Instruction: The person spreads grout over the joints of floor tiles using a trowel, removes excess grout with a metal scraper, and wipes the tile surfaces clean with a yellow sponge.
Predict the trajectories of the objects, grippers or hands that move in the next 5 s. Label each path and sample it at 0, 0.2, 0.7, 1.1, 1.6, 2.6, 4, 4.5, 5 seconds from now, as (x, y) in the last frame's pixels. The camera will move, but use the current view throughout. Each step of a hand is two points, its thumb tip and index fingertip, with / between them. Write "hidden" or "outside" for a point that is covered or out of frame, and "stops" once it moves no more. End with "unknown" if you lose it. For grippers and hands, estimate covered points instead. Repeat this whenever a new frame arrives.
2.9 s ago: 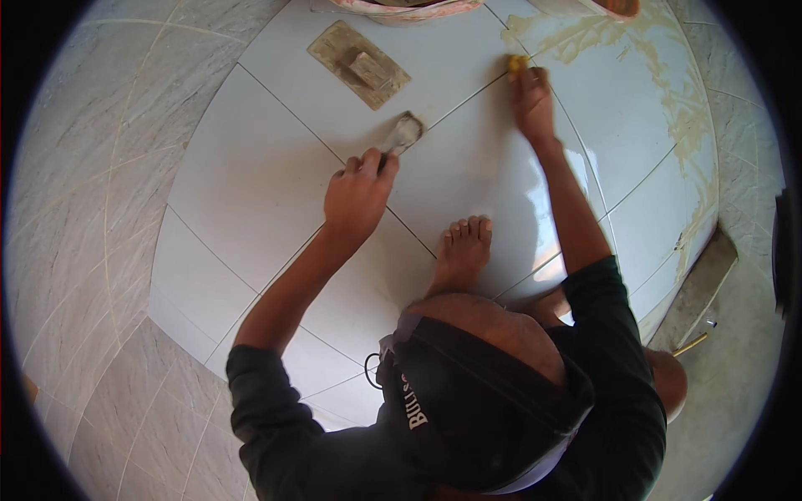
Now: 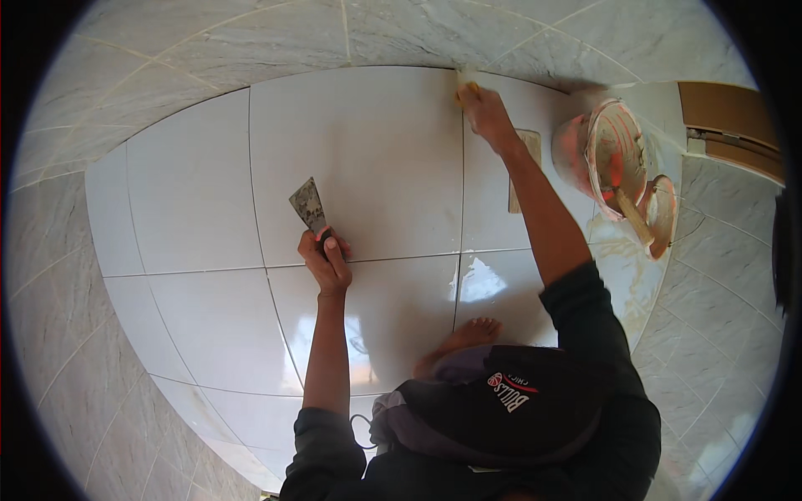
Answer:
yellow sponge: (467, 90) (491, 79) (434, 275) (417, 270) (489, 260) (663, 233) stops
metal scraper with black and red handle: (315, 219) (320, 218) (306, 220) (296, 215) (499, 244) (615, 350) (565, 405) (571, 405) (578, 400)
left hand: (329, 233)/(326, 235) (334, 231)/(334, 237) (326, 230)/(322, 239) (315, 233)/(292, 218) (515, 260)/(475, 222) (602, 346)/(604, 344) (444, 281)/(447, 261) (516, 281)/(521, 261) (498, 301)/(504, 287)
right hand: (460, 96)/(463, 101) (485, 86)/(490, 71) (463, 281)/(448, 262) (435, 274)/(427, 257) (631, 169)/(643, 157) (617, 359)/(608, 347) (562, 411)/(565, 405) (565, 414)/(569, 407) (574, 412)/(577, 406)

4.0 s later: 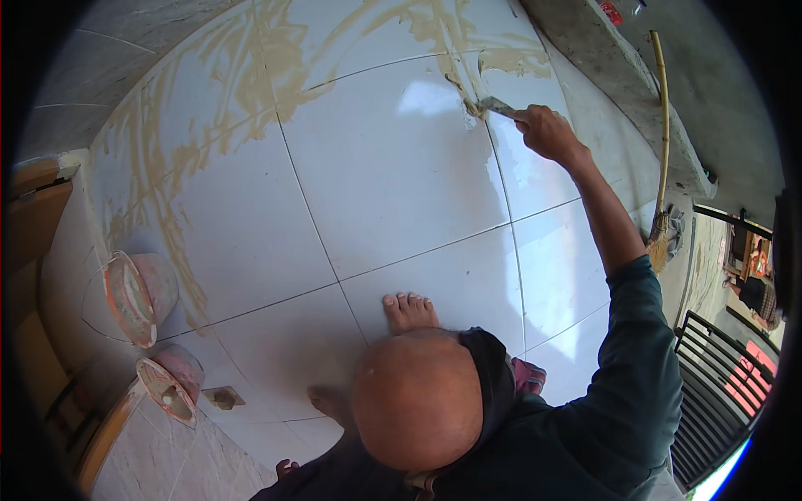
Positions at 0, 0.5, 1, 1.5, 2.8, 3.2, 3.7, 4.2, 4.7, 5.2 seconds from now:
yellow sponge: (173, 412) (173, 412) (173, 412) (173, 412) (134, 315) (138, 307) hidden hidden hidden hidden
metal scraper with black and red handle: (505, 110) (505, 98) (489, 91) (219, 337) (237, 434) (228, 426) (216, 407) (243, 274) (395, 170) (401, 151)
trowel with wooden handle: (169, 397) (169, 397) (169, 397) (169, 397) (169, 397) (173, 408) (142, 386) (385, 164) (451, 192) (442, 175)
left hand: (280, 447)/(274, 444) (260, 440)/(252, 435) (277, 430)/(270, 426) (247, 365)/(240, 336) (252, 436)/(246, 426) (244, 429)/(238, 419) (235, 412)/(224, 401) (256, 314)/(262, 280) (394, 187)/(395, 190) (403, 179)/(401, 178)
right hand: (518, 119)/(507, 109) (523, 114)/(510, 101) (514, 103)/(504, 86) (202, 352)/(204, 305) (128, 301)/(127, 295) (175, 391)/(172, 380) (146, 354)/(162, 339) (446, 191)/(435, 198) (500, 222)/(495, 243) (461, 236)/(470, 221)

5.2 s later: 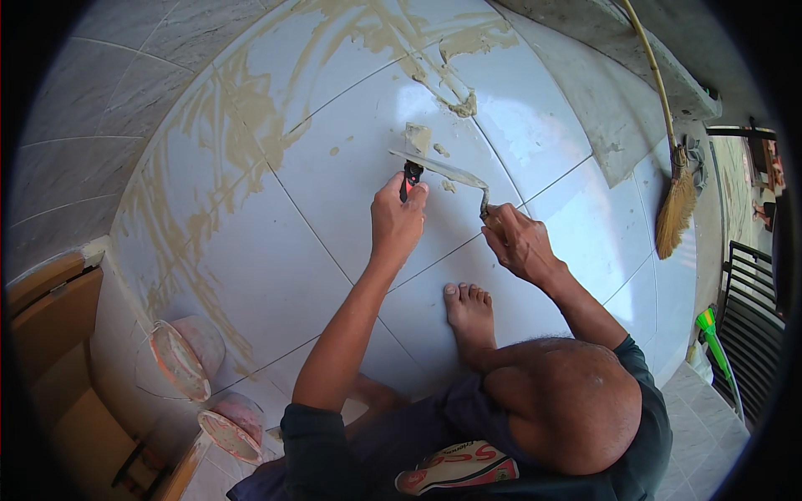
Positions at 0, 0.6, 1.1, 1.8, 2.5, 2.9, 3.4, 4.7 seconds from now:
metal scraper with black and red handle: (414, 163) (376, 192) (434, 183) (437, 181) (348, 202) (274, 299) (291, 321) (302, 314)
trowel with wooden handle: (456, 175) (468, 140) (482, 139) (460, 191) (503, 134) (494, 140) (493, 171) (525, 167)
left hand: (422, 189)/(420, 188) (376, 224)/(368, 209) (436, 206)/(432, 199) (420, 197)/(439, 202) (333, 219)/(359, 224) (259, 310)/(281, 322) (274, 334)/(292, 343) (293, 329)/(300, 333)
right hand: (489, 227)/(494, 212) (506, 180)/(510, 175) (497, 204)/(502, 192) (480, 243)/(489, 226) (540, 149)/(548, 166) (538, 160)/(537, 177) (524, 207)/(524, 219) (545, 201)/(541, 218)

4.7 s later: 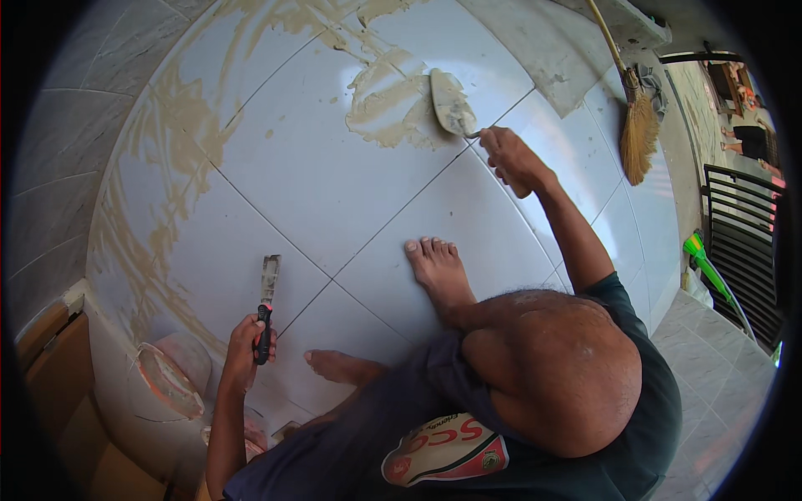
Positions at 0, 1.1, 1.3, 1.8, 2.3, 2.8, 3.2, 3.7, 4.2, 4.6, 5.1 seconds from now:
metal scraper with black and red handle: (266, 306) (249, 268) (254, 276) (270, 290) (269, 299) (268, 303) (272, 296) (266, 302) (247, 337) (249, 356) (262, 416)
trowel with wooden handle: (455, 110) (530, 114) (518, 152) (516, 118) (494, 131) (474, 177) (436, 173) (470, 133) (395, 15) (335, 72) (339, 41)
left hand: (260, 322)/(268, 325) (242, 287)/(249, 287) (245, 293)/(253, 293) (261, 308)/(268, 311) (260, 317)/(267, 321) (261, 320)/(268, 322) (259, 321)/(267, 323) (257, 322)/(266, 322) (246, 356)/(254, 354) (250, 377)/(258, 373) (264, 429)/(273, 424)
right hand: (483, 138)/(484, 158) (553, 142)/(549, 160) (556, 163)/(557, 183) (552, 142)/(558, 159) (537, 149)/(543, 167) (514, 186)/(524, 201) (469, 185)/(480, 207) (488, 158)/(491, 179) (409, 21)/(411, 40) (366, 58)/(383, 59) (374, 34)/(394, 47)

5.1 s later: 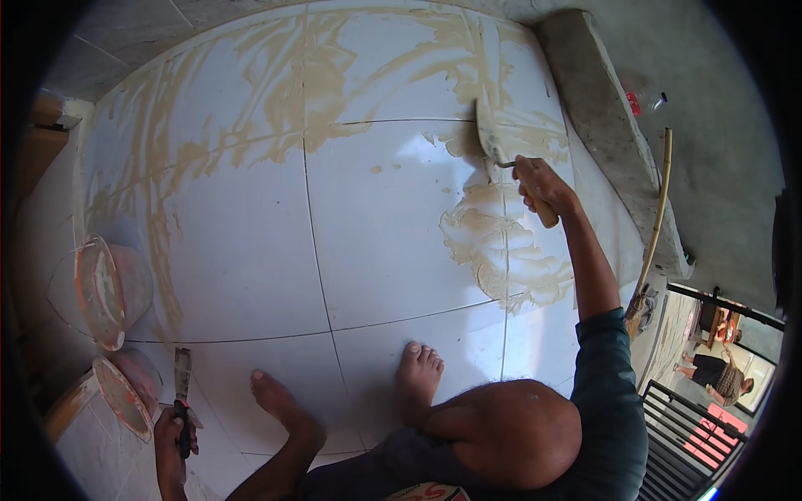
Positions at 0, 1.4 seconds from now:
metal scraper with black and red handle: (180, 400) (192, 417)
trowel with wooden handle: (489, 135) (367, 136)
left hand: (178, 415)/(186, 413) (190, 435)/(200, 432)
right hand: (519, 157)/(519, 178) (416, 134)/(420, 133)

